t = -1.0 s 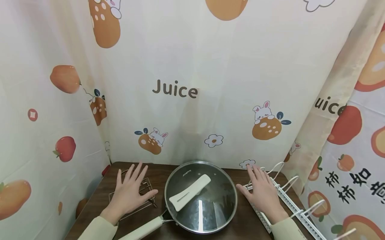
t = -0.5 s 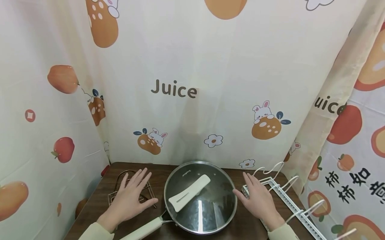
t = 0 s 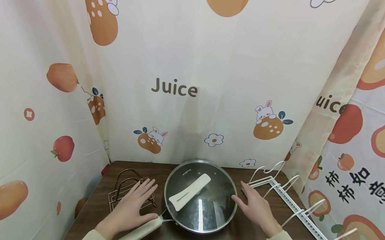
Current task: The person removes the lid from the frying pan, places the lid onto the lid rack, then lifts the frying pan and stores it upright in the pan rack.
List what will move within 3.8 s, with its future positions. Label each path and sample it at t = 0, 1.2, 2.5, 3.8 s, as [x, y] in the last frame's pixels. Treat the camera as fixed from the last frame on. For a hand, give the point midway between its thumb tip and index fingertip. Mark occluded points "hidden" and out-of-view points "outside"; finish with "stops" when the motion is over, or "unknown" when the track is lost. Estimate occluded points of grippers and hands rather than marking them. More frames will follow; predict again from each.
left hand: [157, 201] [149, 230] outside unknown
right hand: [238, 190] [235, 201] [234, 196] [231, 206]

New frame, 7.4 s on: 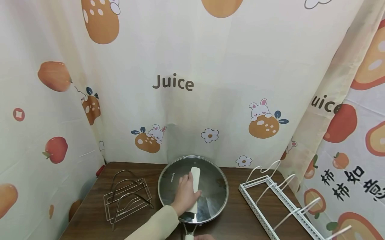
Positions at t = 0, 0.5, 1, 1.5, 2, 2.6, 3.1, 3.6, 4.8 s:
glass lid with cream handle: [193, 189] [192, 188] [190, 187] [190, 187] [190, 186] [191, 186] [190, 182] [184, 168] [142, 165]
left hand: [195, 183] [194, 182] [192, 181] [193, 180] [192, 181] [192, 180] [189, 174] [180, 159] [131, 156]

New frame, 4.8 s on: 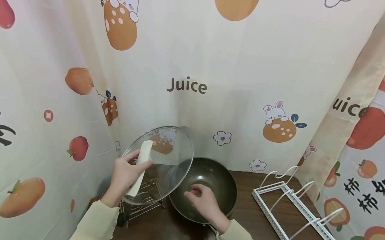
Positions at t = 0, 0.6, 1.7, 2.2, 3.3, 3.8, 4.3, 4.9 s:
glass lid with cream handle: [155, 165] [143, 172] [135, 180] [134, 179] [140, 175] [147, 171] [152, 165] [155, 166]
metal wire lid rack: [140, 198] [140, 196] [140, 192] [143, 189] stops
left hand: [145, 156] [132, 163] [124, 172] [121, 171] [128, 166] [132, 163] [135, 158] [139, 161]
right hand: [186, 192] [160, 197] [150, 192] [156, 184] [153, 181] stops

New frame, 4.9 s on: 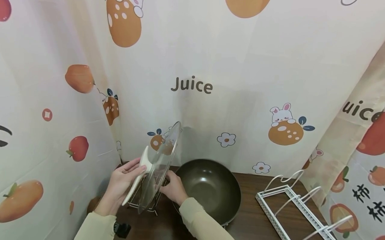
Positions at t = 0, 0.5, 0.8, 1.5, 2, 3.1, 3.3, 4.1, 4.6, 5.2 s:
glass lid with cream handle: [158, 168] [159, 172] [157, 176] [151, 173] [146, 172] [139, 168] stops
left hand: [141, 163] [144, 170] [145, 173] [139, 171] [132, 173] [128, 171] [127, 171] [111, 145] [127, 141] [163, 163]
right hand: [155, 181] [156, 180] [156, 180] [156, 180] [156, 180] [153, 174] [155, 175] [179, 170] [201, 173] [229, 183]

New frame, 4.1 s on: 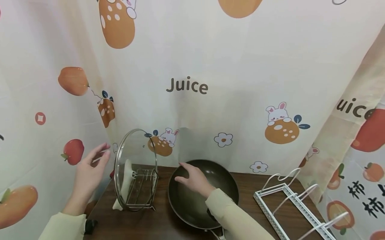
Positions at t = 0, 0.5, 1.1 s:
left hand: [106, 147] [122, 143] [159, 164]
right hand: [176, 171] [198, 174] [226, 183]

